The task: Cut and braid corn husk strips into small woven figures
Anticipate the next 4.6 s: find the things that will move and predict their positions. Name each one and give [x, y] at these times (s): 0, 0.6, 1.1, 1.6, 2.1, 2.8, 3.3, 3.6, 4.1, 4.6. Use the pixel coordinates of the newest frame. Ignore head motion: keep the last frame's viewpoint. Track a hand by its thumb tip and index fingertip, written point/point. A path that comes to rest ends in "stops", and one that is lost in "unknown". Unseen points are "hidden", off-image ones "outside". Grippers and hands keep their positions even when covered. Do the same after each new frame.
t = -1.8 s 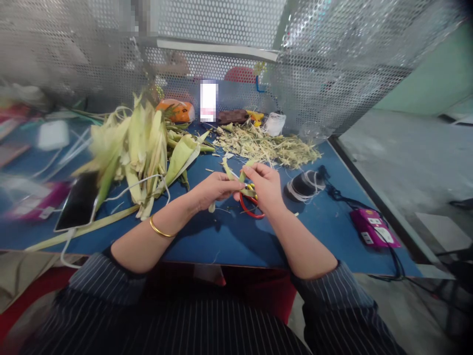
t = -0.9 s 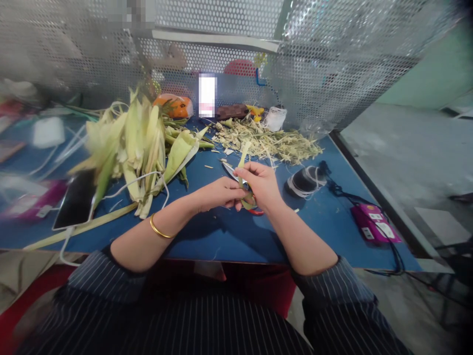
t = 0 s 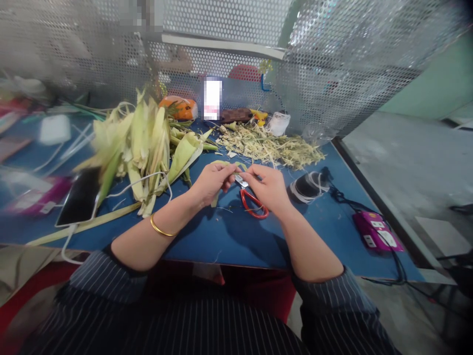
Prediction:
woven corn husk strips: [235, 169] [234, 166] [243, 177] [245, 184] [247, 188] [238, 167] [236, 164] stops
left hand: [237, 165]/[240, 174] [233, 160]/[240, 171] [249, 177]/[245, 189] [248, 187]/[245, 198] [253, 196]/[247, 206] [239, 166]/[243, 169] [241, 167]/[246, 163] [241, 168]/[243, 167] [239, 168]/[240, 164] [239, 162]/[239, 164]
right hand: [241, 173]/[250, 184] [246, 168]/[244, 176] [244, 168]/[248, 178] [244, 169]/[248, 176] [239, 173]/[244, 179] [245, 171]/[249, 180] [234, 177]/[234, 181] [237, 179]/[238, 186] [236, 182]/[237, 188] [233, 180]/[234, 187]

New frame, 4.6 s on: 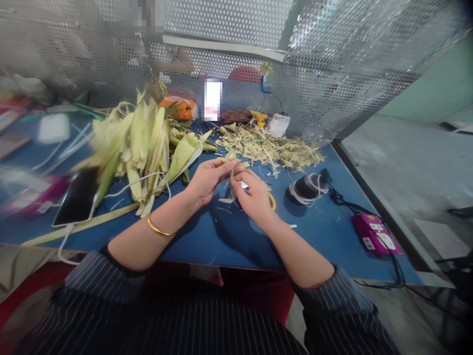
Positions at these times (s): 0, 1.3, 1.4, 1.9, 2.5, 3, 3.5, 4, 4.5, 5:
woven corn husk strips: [234, 165] [240, 172] [239, 173] [232, 166] [228, 161] [238, 172] [235, 166] [240, 167] [231, 163] [232, 165]
left hand: [238, 163]/[238, 165] [247, 177]/[243, 183] [248, 179]/[243, 185] [235, 164]/[236, 169] [229, 157]/[230, 162] [245, 180]/[242, 185] [233, 160]/[236, 163] [238, 163]/[238, 168] [235, 160]/[233, 167] [236, 162]/[233, 168]
right hand: [232, 181]/[233, 188] [243, 170]/[248, 177] [243, 171]/[248, 178] [244, 167]/[245, 171] [250, 165]/[247, 173] [241, 171]/[243, 176] [243, 171]/[242, 176] [253, 168]/[250, 173] [255, 165]/[252, 167] [234, 179]/[238, 191]

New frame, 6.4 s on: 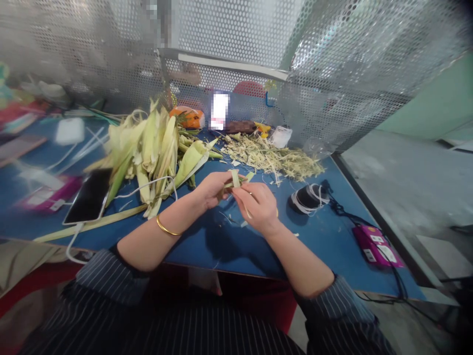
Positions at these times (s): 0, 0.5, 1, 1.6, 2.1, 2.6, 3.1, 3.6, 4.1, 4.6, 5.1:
woven corn husk strips: [235, 181] [228, 177] [239, 182] [248, 181] [235, 177] [249, 184] [239, 176] [242, 176] [242, 177] [244, 179] [244, 182]
left hand: [240, 174]/[244, 180] [229, 167]/[235, 167] [242, 175]/[245, 178] [246, 179]/[248, 178] [240, 172]/[233, 171] [252, 184]/[248, 186] [241, 178]/[237, 180] [244, 179]/[240, 182] [246, 180]/[241, 182] [246, 181]/[242, 183] [246, 186]/[245, 191]
right hand: [239, 194]/[233, 193] [234, 195]/[226, 190] [250, 182]/[248, 185] [249, 177]/[253, 183] [238, 187]/[239, 183] [254, 177]/[252, 182] [253, 176]/[253, 179] [256, 178]/[255, 176] [259, 175]/[253, 181] [254, 185]/[252, 191] [247, 181]/[249, 177]

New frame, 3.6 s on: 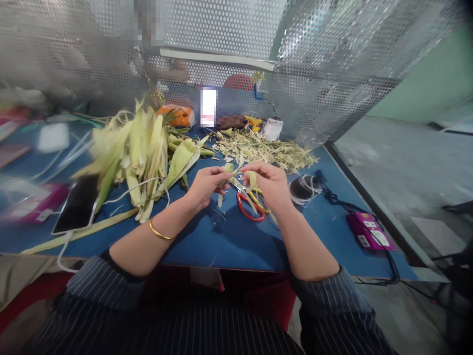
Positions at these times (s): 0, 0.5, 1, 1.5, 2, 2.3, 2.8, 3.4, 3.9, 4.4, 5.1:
woven corn husk strips: [232, 173] [232, 173] [234, 175] [235, 178] [246, 196] [248, 201] [238, 182] [241, 182] [227, 174] stops
left hand: [235, 175]/[231, 178] [236, 176]/[232, 178] [236, 177]/[233, 179] [237, 182]/[237, 187] [245, 202]/[248, 205] [248, 210]/[249, 214] [247, 185]/[243, 191] [246, 186]/[240, 194] [238, 172]/[236, 176] [236, 170]/[235, 172] [234, 170]/[236, 174]
right hand: [245, 173]/[244, 171] [248, 169]/[244, 176] [245, 180]/[243, 187] [238, 177]/[240, 172] [246, 173]/[248, 182] [259, 162]/[258, 169] [260, 161]/[259, 161] [248, 167]/[246, 174] [260, 165]/[259, 168] [225, 185]/[222, 193] [217, 204]/[225, 214]

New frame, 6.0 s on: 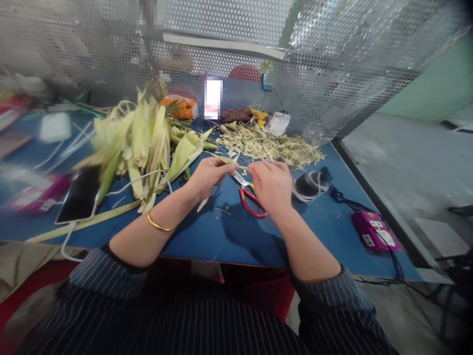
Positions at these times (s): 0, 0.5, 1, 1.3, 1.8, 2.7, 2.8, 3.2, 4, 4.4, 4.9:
woven corn husk strips: [231, 165] [234, 165] [246, 176] [247, 178] [246, 179] [247, 184] [245, 183] [242, 180] [237, 167] stops
left hand: [241, 165]/[236, 171] [237, 156]/[236, 170] [250, 176]/[248, 185] [250, 176]/[249, 187] [251, 173]/[241, 190] [253, 186]/[244, 196] [251, 178]/[243, 189] [249, 176]/[242, 185] [242, 168]/[243, 166] [241, 167]/[239, 163] [244, 170]/[240, 167]
right hand: [250, 168]/[248, 174] [254, 163]/[246, 171] [250, 165]/[249, 170] [254, 162]/[252, 167] [265, 157]/[264, 175] [248, 165]/[245, 174] [252, 161]/[247, 172] [250, 170]/[249, 175] [234, 180]/[236, 188] [232, 182]/[238, 192] [239, 172]/[239, 179]

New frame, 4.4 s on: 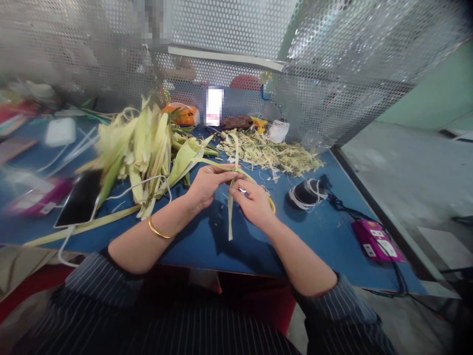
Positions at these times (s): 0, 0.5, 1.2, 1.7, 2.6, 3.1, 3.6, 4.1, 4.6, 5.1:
woven corn husk strips: [234, 174] [234, 174] [234, 172] [243, 181] [246, 188] [242, 184] [241, 181] [235, 177] stops
left hand: [239, 174]/[238, 169] [242, 177]/[239, 173] [232, 163]/[238, 171] [247, 182]/[243, 187] [246, 198]/[247, 204] [246, 179]/[245, 193] [242, 179]/[242, 185] [237, 173]/[235, 177] [237, 173]/[239, 171] [238, 176]/[237, 174]
right hand: [231, 189]/[237, 198] [238, 178]/[238, 185] [246, 176]/[244, 187] [248, 172]/[246, 178] [246, 179]/[247, 183] [249, 173]/[242, 179] [249, 173]/[246, 174] [239, 179]/[242, 188] [228, 187]/[234, 197] [229, 191]/[238, 199]

